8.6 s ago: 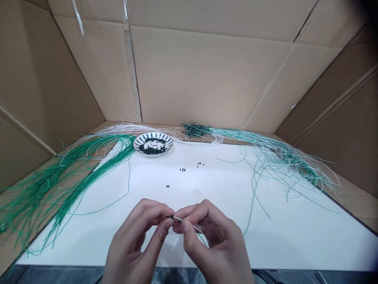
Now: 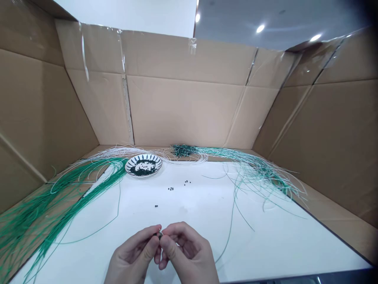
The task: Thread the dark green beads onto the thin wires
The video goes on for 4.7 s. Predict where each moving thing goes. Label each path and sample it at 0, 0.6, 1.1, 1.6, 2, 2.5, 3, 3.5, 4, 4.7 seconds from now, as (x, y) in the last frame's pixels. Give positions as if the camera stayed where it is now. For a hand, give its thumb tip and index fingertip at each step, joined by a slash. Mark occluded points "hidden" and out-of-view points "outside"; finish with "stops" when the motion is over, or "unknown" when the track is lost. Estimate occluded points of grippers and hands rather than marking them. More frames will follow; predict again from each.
thin green and white wire pair: (165, 238) (186, 256) (186, 263) (189, 267) (191, 266) (194, 264) (174, 245) (172, 236) (167, 233) (183, 254)
dark green bead: (159, 235) (161, 247) (162, 253) (164, 256) (165, 257) (168, 254) (166, 242) (166, 234) hidden hidden
left hand: (157, 238)/(157, 230) (162, 245)/(159, 235) (162, 251)/(165, 244) (167, 257)/(166, 255) (170, 259)/(168, 255) (171, 254)/(173, 253) (172, 244)/(172, 239) (169, 234)/(166, 230) (166, 231)/(161, 226) (165, 243)/(167, 231)
right hand: (161, 235)/(160, 240) (166, 248)/(168, 257) (168, 258)/(168, 265) (165, 261)/(169, 269) (165, 255)/(169, 268) (164, 255)/(172, 266) (165, 237)/(163, 249) (165, 231)/(167, 240) (171, 233)/(167, 234) (169, 245)/(169, 260)

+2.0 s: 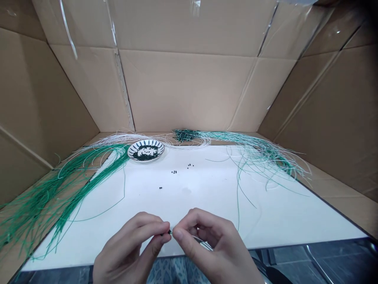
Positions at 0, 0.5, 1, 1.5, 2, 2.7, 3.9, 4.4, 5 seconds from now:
thin green and white wire pair: (196, 239) (198, 237) (178, 221) (176, 213) (171, 211) (188, 229) (192, 232) (197, 231) (197, 227)
dark green bead: (169, 232) (173, 230) (170, 219) (170, 211) hidden hidden (172, 225) (174, 224) hidden
left hand: (175, 234)/(173, 231) (175, 230)/(177, 229) (176, 220)/(176, 216) (173, 212)/(170, 208) (170, 209)/(165, 204) (169, 219)/(171, 209) (172, 224)/(176, 215) unknown
right hand: (170, 230)/(174, 242) (169, 230)/(177, 239) (169, 215)/(167, 225) (169, 209)/(171, 217) (175, 211)/(172, 212) (173, 221)/(174, 234) (176, 225)/(176, 235) (175, 223)/(174, 234) (174, 219)/(174, 226)

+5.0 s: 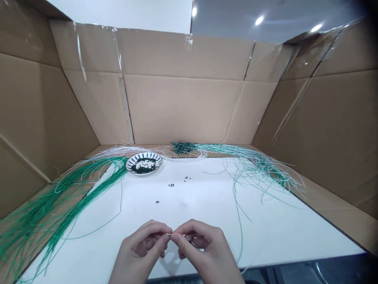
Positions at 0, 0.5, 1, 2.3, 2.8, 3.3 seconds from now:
thin green and white wire pair: (192, 243) (183, 238) (166, 222) hidden hidden (171, 263)
right hand: (170, 234)/(169, 242) (170, 231)/(171, 240) (172, 226)/(173, 234) unknown

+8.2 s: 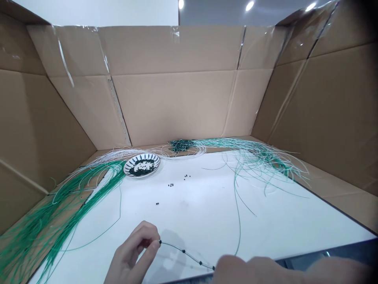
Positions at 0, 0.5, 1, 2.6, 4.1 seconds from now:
thin green and white wire pair: (190, 256) (174, 245) (173, 238) (181, 258) (181, 266)
dark green bead: (157, 204) (157, 204) (157, 204) (146, 247) (148, 249)

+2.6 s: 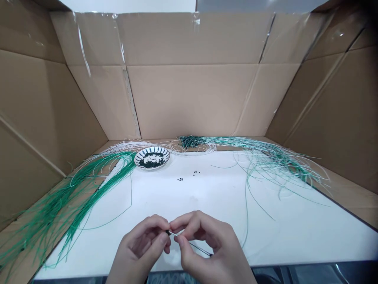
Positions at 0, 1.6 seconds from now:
left hand: (175, 228)/(169, 229) (169, 235)/(176, 232)

